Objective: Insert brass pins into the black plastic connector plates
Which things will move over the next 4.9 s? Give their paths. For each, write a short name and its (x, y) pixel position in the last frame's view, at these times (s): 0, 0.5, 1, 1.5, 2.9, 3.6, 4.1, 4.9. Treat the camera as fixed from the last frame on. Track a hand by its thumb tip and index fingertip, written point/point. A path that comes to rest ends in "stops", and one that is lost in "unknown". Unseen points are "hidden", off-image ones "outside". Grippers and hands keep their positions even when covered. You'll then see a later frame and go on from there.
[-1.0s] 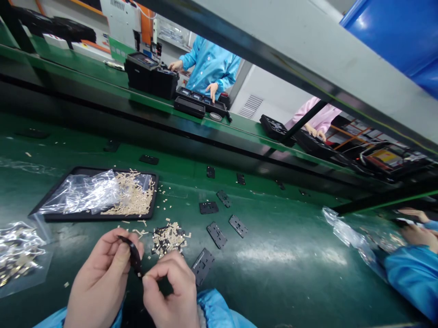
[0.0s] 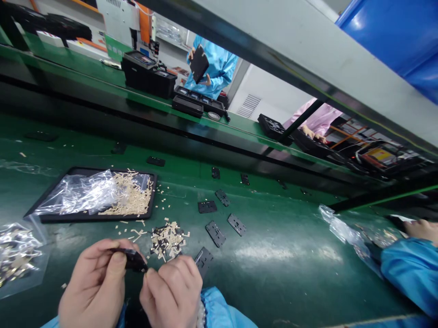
black plastic connector plate: hidden (142, 250) hidden hidden hidden hidden (227, 169) (249, 180)
small brass pin: (144, 270) (144, 268) (146, 263) (150, 263) (156, 255) hidden hidden hidden
right hand: (154, 271)/(140, 277) (154, 262)/(153, 270) (150, 266)/(148, 270) (156, 267)/(150, 266) (150, 263)/(164, 253) (170, 243)/(163, 238) (222, 170)/(221, 170) (190, 234)/(188, 235)

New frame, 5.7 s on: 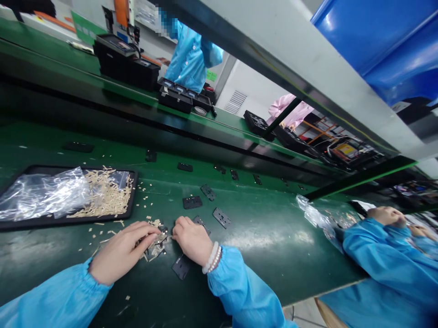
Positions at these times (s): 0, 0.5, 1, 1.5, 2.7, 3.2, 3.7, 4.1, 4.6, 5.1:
small brass pin: hidden hidden hidden hidden hidden (137, 244) (143, 238) (131, 242) (103, 238) (87, 226)
left hand: (163, 235)/(163, 237) (158, 243)/(162, 246) (156, 246)/(160, 250) (153, 244)/(157, 248) (143, 249)/(139, 249) (134, 244)/(136, 246) (138, 242)/(139, 240) (129, 246)/(130, 248) (94, 238)/(101, 244) (82, 227)/(89, 231)
right hand: (172, 234)/(174, 237) (174, 236)/(174, 235) (178, 235)/(176, 236) (177, 235)/(171, 235) (154, 246)/(151, 250) (143, 244)/(138, 250) (150, 236)/(147, 245) (139, 244)/(131, 249) (130, 214)/(124, 221) (85, 227)/(86, 230)

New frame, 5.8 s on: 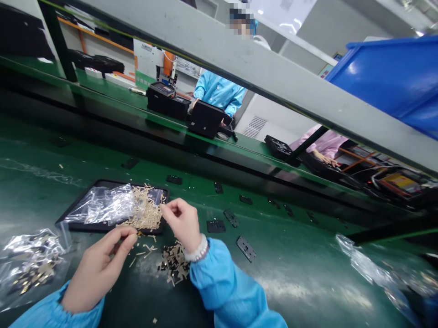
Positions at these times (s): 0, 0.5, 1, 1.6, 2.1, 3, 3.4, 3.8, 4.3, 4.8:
black plastic connector plate: (246, 200) (254, 198) (220, 217) (183, 254) (183, 262) (178, 263) (179, 262) (179, 262) (180, 264) (183, 266)
small brass pin: (138, 233) hidden hidden (177, 271) (174, 280) (158, 286) (157, 287) (157, 287) (160, 288) (161, 289)
right hand: (163, 209)/(158, 213) (249, 197)/(250, 193) (212, 229)/(214, 216) (178, 269)/(181, 274) (174, 274)/(178, 286) (157, 285)/(162, 295) (158, 289)/(162, 296) (160, 287)/(163, 295) (165, 288)/(168, 295) (165, 291)/(171, 300)

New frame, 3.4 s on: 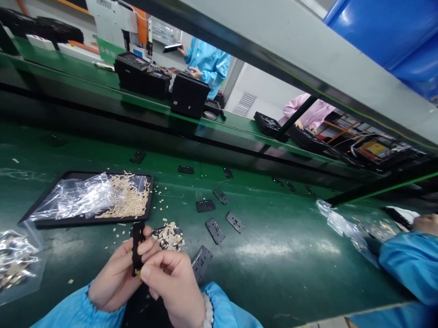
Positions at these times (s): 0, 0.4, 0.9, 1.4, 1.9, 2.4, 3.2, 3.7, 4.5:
black plastic connector plate: (138, 249) (139, 249) (140, 250) (141, 252) (146, 245) (141, 246) (143, 248) (141, 249) (138, 252)
small brass pin: (138, 272) (138, 271) (141, 272) (142, 272) (145, 267) (147, 268) hidden hidden hidden
left hand: (151, 241)/(148, 235) (155, 247)/(148, 237) (153, 248)/(145, 240) (149, 244)/(148, 236) (144, 258)/(133, 268) (145, 259)/(136, 275) (141, 258)/(134, 279) (134, 262)/(129, 269) (134, 270)/(125, 257)
right hand: (139, 273)/(144, 279) (141, 271)/(147, 277) (146, 271)/(152, 276) (147, 274)/(154, 281) (148, 268)/(155, 276) (148, 266)/(155, 278) (139, 266)/(151, 276) stops

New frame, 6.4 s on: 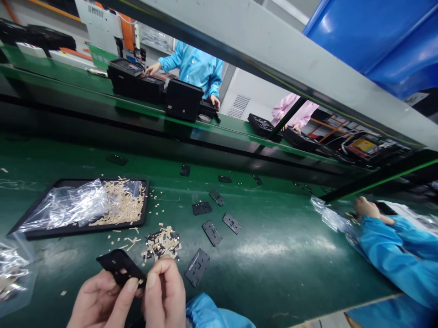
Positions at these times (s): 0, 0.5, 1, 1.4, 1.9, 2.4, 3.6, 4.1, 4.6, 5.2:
black plastic connector plate: (122, 268) (116, 269) (128, 260) (141, 268) (135, 270) (138, 268) (187, 225) (238, 174) stops
black plastic connector plate: (224, 179) (224, 179) (224, 179) (224, 179) (224, 179) (224, 179) (224, 179) (253, 179) (238, 179) (193, 228)
right hand: (151, 274)/(142, 285) (146, 276)/(137, 290) (133, 306)/(126, 309) (149, 268)/(141, 268) (141, 291)/(151, 281) (146, 287)/(155, 285) (189, 222)/(188, 223) (246, 177)/(249, 176) (232, 185)/(235, 180) (190, 243)/(192, 228)

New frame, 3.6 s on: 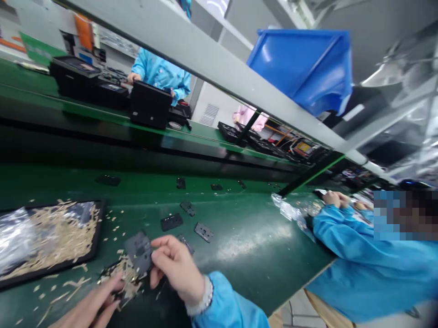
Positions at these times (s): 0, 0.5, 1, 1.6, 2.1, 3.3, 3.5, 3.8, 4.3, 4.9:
black plastic connector plate: (140, 252) (203, 183) stops
black plastic connector plate: (217, 187) (223, 184) (208, 186) (161, 248) stops
small brass pin: hidden hidden hidden hidden hidden (90, 304) (80, 310) (46, 302) (20, 290) (19, 311)
right hand: (151, 244)/(154, 244) (217, 183)/(219, 181) (204, 192)/(206, 187) (159, 264)/(161, 247) (141, 270)/(133, 272) (105, 297)/(94, 304) (89, 303)/(81, 311) (70, 281)/(61, 296) (50, 254)/(35, 260) (50, 271)/(45, 284)

